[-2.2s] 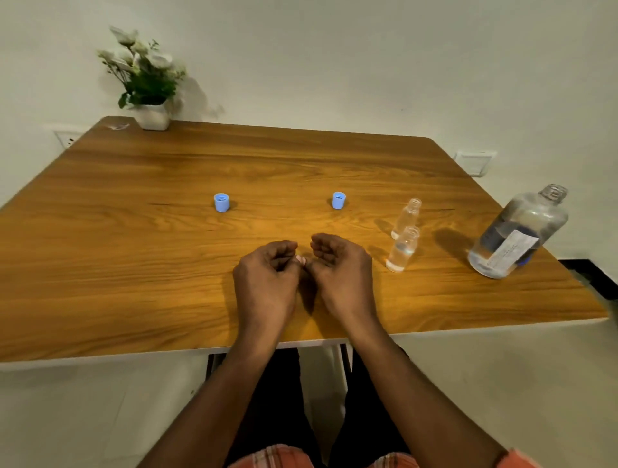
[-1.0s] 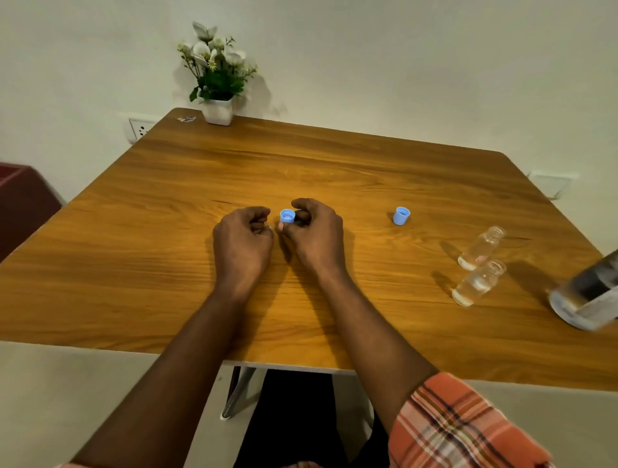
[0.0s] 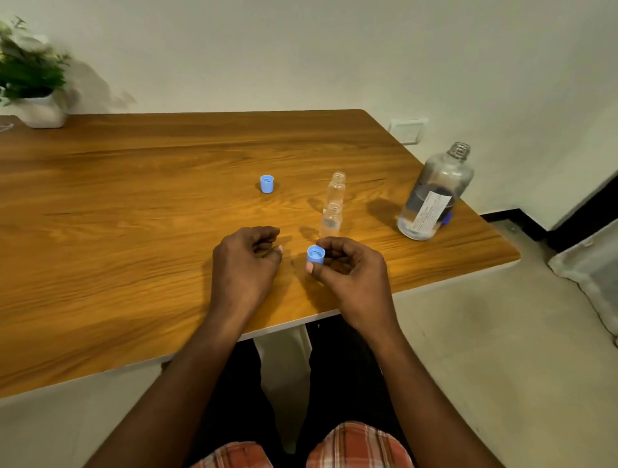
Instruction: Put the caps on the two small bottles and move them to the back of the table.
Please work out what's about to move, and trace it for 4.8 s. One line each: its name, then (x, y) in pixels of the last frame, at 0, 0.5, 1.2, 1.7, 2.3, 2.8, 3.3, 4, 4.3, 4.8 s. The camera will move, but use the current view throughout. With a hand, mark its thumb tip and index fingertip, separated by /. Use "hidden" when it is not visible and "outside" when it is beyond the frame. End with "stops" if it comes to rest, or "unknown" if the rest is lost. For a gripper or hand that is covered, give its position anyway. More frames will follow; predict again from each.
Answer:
light blue cap: (316, 255) (356, 231) (355, 195) (346, 198) (343, 195) (344, 200) (343, 196) (342, 203) stops
left hand: (280, 245)/(275, 225) (333, 240)/(320, 213) (337, 236)/(336, 207) (332, 237)/(341, 212) (333, 239)/(339, 227) (332, 238)/(341, 218) (332, 237)/(340, 225) (333, 238)/(338, 221) (330, 240)/(340, 218) (331, 238)/(339, 224)
right hand: (306, 264)/(314, 241) (344, 245)/(353, 222) (354, 211)/(357, 188) (357, 207)/(346, 184) (339, 203)/(347, 190) (358, 175)/(349, 187) (334, 199)/(343, 200) (354, 194)/(349, 178) (345, 204)/(345, 191) (343, 199)/(344, 179)

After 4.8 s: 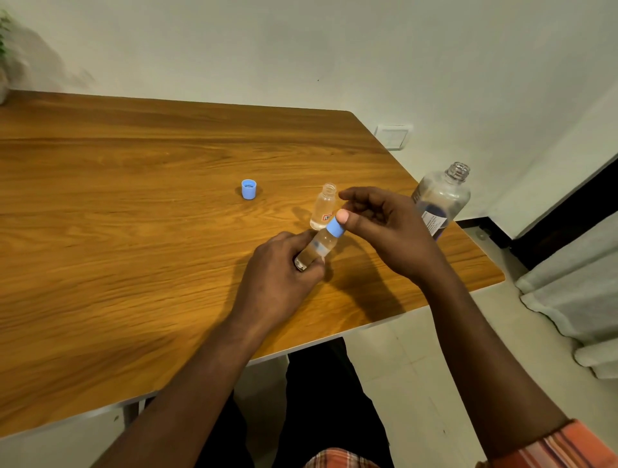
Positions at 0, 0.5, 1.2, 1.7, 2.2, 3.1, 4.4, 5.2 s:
light blue cap: (336, 227) (337, 225) (339, 221) (329, 220) (323, 225) (287, 221) (234, 208) (234, 208)
light blue cap: (248, 189) (248, 189) (248, 189) (248, 189) (248, 189) (248, 189) (248, 189) (266, 220)
small clear bottle: (316, 249) (315, 249) (315, 249) (314, 247) (313, 246) (279, 245) (235, 236) (235, 236)
left hand: (321, 257)/(330, 242) (321, 259)/(333, 236) (323, 258)/(333, 235) (321, 257)/(327, 246) (312, 260)/(317, 235) (279, 254)/(289, 232) (239, 262)/(198, 204) (238, 283)/(216, 242)
right hand: (337, 217)/(338, 193) (342, 228)/(337, 197) (331, 225)/(333, 195) (318, 228)/(332, 194) (307, 254)/(310, 234) (273, 253)/(278, 232) (250, 198)/(265, 176) (261, 229)/(271, 206)

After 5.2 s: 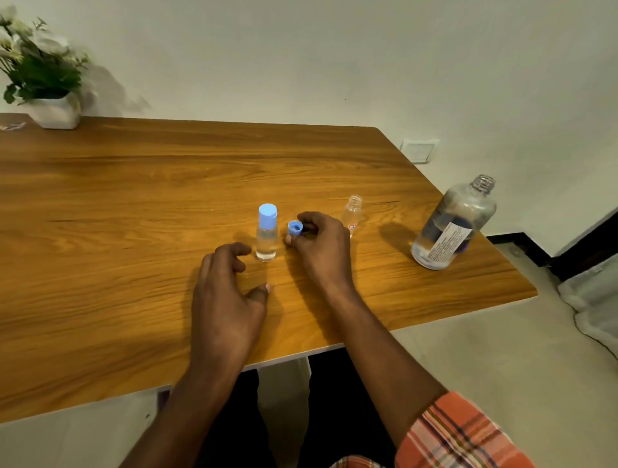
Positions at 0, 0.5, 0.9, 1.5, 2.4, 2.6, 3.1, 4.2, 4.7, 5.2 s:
light blue cap: (295, 229) (349, 250) (373, 239) (378, 233) (369, 215) (367, 214) (355, 213) (350, 213) stops
small clear bottle with red sticker: (351, 215) (351, 215) (351, 215) (352, 215) (338, 234) (339, 235) (337, 237) stops
left hand: (269, 286)/(250, 247) (312, 287)/(311, 262) (345, 254)/(327, 220) (362, 223)/(343, 208) (342, 244)/(344, 232) (342, 246)/(345, 237) (343, 247)/(344, 240) (340, 246)/(343, 242) (340, 245)/(341, 242) (341, 246)/(343, 237)
right hand: (290, 237)/(300, 216) (338, 255)/(346, 239) (364, 244)/(373, 225) (371, 238)/(384, 215) (368, 226)/(366, 199) (367, 223)/(365, 199) (354, 214)/(350, 194) (354, 201)/(354, 187) (357, 214)/(352, 191) (345, 216)/(345, 199)

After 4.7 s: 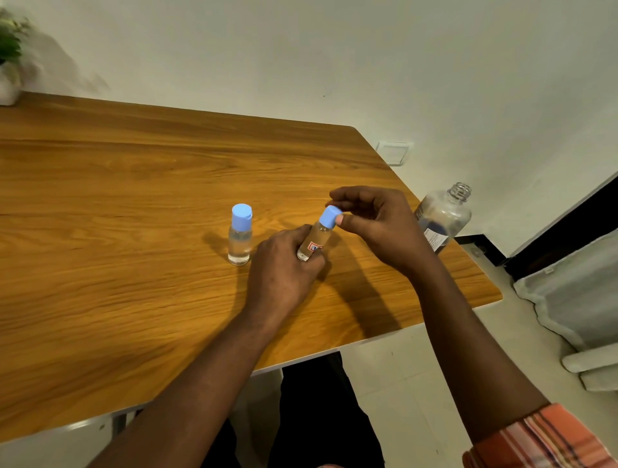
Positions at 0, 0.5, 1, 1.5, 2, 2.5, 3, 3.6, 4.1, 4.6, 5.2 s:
light blue cap: (330, 216) (328, 216) (305, 216) (275, 217) stops
small clear bottle with red sticker: (314, 241) (314, 242) (297, 243) (270, 241) stops
large clear labelled bottle: (440, 221) (440, 221) (440, 221) (440, 221) (440, 221) (440, 221) (449, 230) (426, 226) (415, 224) stops
dark blue cap: (437, 251) (437, 251) (437, 251) (437, 251) (437, 251) (437, 251) (437, 251) (444, 228) (446, 186) (432, 183) (431, 182)
left hand: (319, 249)/(320, 245) (320, 250)/(322, 240) (297, 255)/(300, 242) (269, 270)/(269, 251) (304, 278)/(303, 257) (396, 274)/(371, 230) (445, 270)/(408, 212) (421, 262)/(395, 215) (413, 260)/(387, 213) stops
right hand: (338, 217)/(333, 193) (325, 219)/(326, 201) (296, 246)/(300, 226) (268, 249)/(275, 228) (308, 265)/(318, 239) (408, 274)/(412, 260) (438, 256)/(454, 241) (431, 233)/(447, 215) (443, 200)/(436, 162) (443, 185)/(424, 161) (413, 179)/(452, 184)

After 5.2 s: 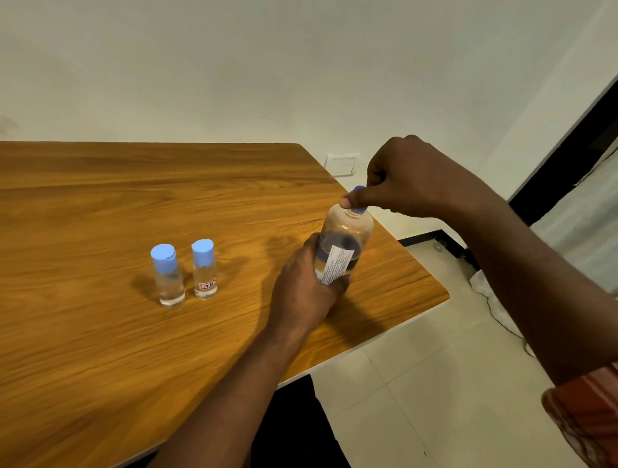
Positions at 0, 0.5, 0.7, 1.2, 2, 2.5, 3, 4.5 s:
light blue cap: (203, 252) (203, 252) (203, 252) (203, 252) (203, 252) (203, 252) (203, 252) (269, 186)
small clear bottle with red sticker: (205, 280) (205, 280) (205, 280) (205, 280) (205, 280) (205, 280) (205, 280) (262, 209)
left hand: (354, 275)/(326, 231) (354, 276)/(324, 231) (353, 276)/(325, 231) (354, 276)/(324, 232) (355, 276)/(325, 233) (317, 293)/(289, 244) (214, 321)/(207, 282) (247, 226)/(238, 210)
right hand: (338, 199)/(378, 198) (367, 208)/(343, 192) (346, 203)/(351, 197) (322, 171)/(380, 195) (323, 201)/(380, 198) (301, 207)/(303, 204) (219, 289)/(228, 250) (259, 214)/(267, 204)

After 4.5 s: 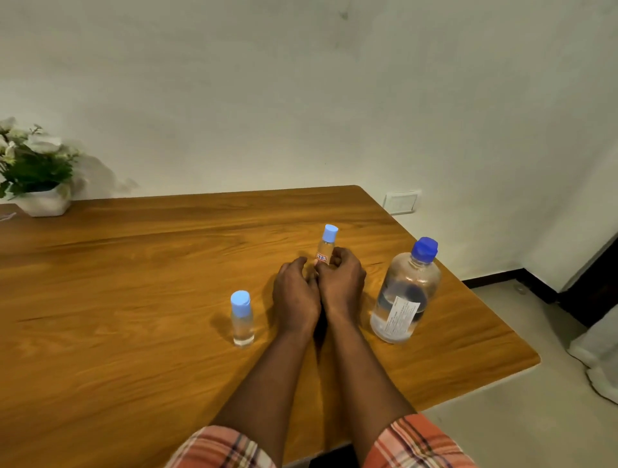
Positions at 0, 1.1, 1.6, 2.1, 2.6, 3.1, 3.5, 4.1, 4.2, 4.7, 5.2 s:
light blue cap: (240, 303) (240, 303) (240, 303) (240, 303) (240, 303) (240, 303) (240, 303) (201, 270) (206, 274) (183, 280) (157, 287)
light blue cap: (330, 234) (328, 179) (323, 172) stops
small clear bottle: (242, 328) (242, 328) (242, 328) (242, 328) (242, 328) (242, 328) (242, 328) (197, 297) (191, 299) (201, 299) (186, 299)
small clear bottle with red sticker: (323, 254) (324, 195) (321, 186) stops
left hand: (309, 270)/(301, 255) (313, 205)/(302, 197) (315, 193)/(304, 188) (315, 193)/(305, 189) (316, 196)/(306, 192) (302, 211)/(296, 207) (291, 229)/(285, 226) (266, 279)/(269, 270) (258, 284)/(260, 270) (204, 290)/(191, 284) (189, 310)/(201, 308)
right hand: (320, 259)/(328, 249) (321, 196)/(326, 194) (318, 188)/(322, 186) (315, 189)/(325, 187) (316, 197)/(322, 196) (310, 211)/(318, 205) (296, 228)/(303, 223) (275, 265)/(275, 253) (269, 267)/(270, 258) (223, 282)/(230, 296) (201, 290)/(226, 310)

